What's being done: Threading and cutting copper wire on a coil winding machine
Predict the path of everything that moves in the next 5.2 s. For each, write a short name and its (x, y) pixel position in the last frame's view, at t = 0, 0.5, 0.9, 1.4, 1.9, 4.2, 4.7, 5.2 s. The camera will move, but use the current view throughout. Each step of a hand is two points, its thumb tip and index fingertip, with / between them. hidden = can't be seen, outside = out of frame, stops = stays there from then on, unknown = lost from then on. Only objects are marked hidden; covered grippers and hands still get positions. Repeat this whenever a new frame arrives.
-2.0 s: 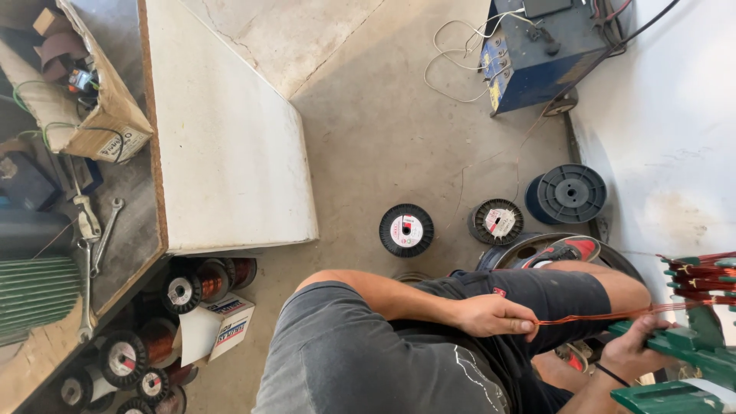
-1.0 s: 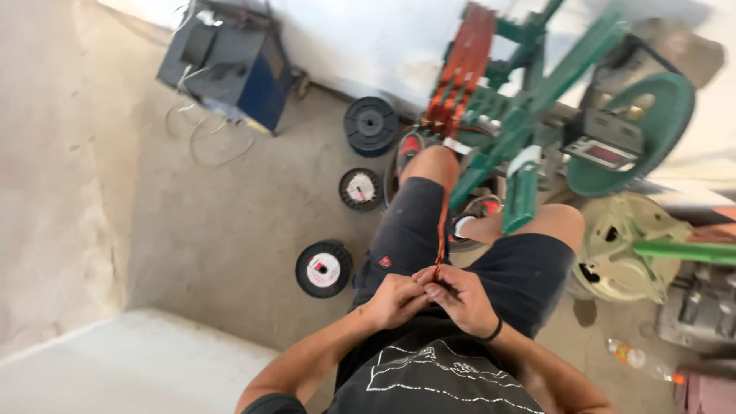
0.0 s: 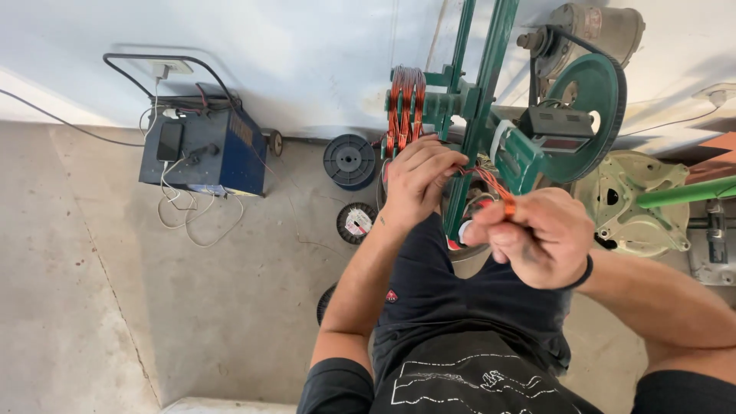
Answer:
copper wire strands: (485, 178) (461, 170) (434, 195) (427, 148) (411, 111) hidden hidden hidden
green rotating coil winding frame: (474, 103) (456, 98) (449, 93) (438, 127) (433, 151) hidden hidden (443, 200)
left hand: (456, 171)/(468, 161) (437, 181)/(450, 176) (422, 175)/(443, 155) (432, 158)/(438, 134) (437, 142)/(444, 128) unknown
right hand: (486, 231)/(475, 230) (487, 135)/(502, 145) (463, 222)/(469, 225) (431, 159)/(423, 140) unknown

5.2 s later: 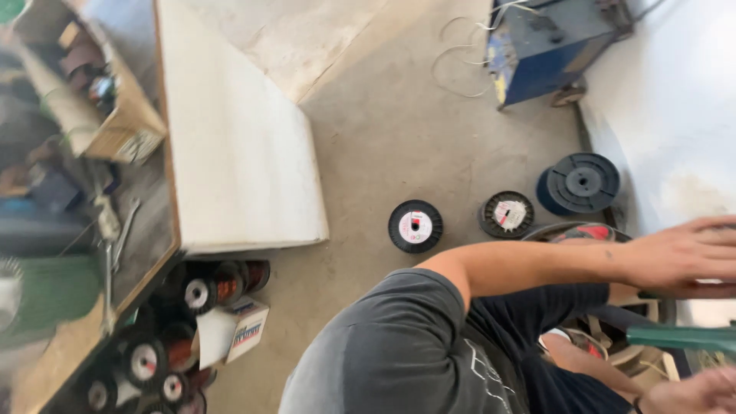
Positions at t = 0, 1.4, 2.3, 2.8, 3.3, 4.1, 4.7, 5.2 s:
green rotating coil winding frame: (688, 338) outside outside outside outside outside outside outside
left hand: outside outside outside outside outside (714, 179)/(682, 209) outside outside
right hand: (732, 374)/(715, 378) outside outside/(724, 351) outside/(732, 285) (714, 345)/(709, 339) (711, 349)/outside (720, 359)/outside (713, 358)/outside

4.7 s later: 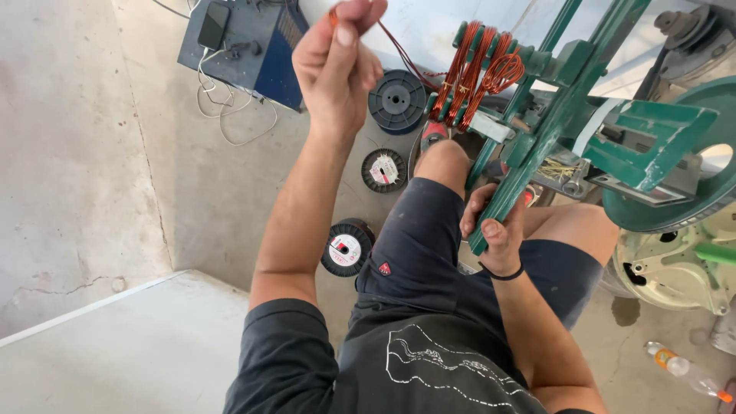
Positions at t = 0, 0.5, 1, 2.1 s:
copper wire strands: (397, 48) (399, 83) (417, 104) (415, 86)
left hand: (345, 32)/(361, 9) (335, 56)/(343, 62) (393, 117)/(406, 133) (401, 104)/(414, 98)

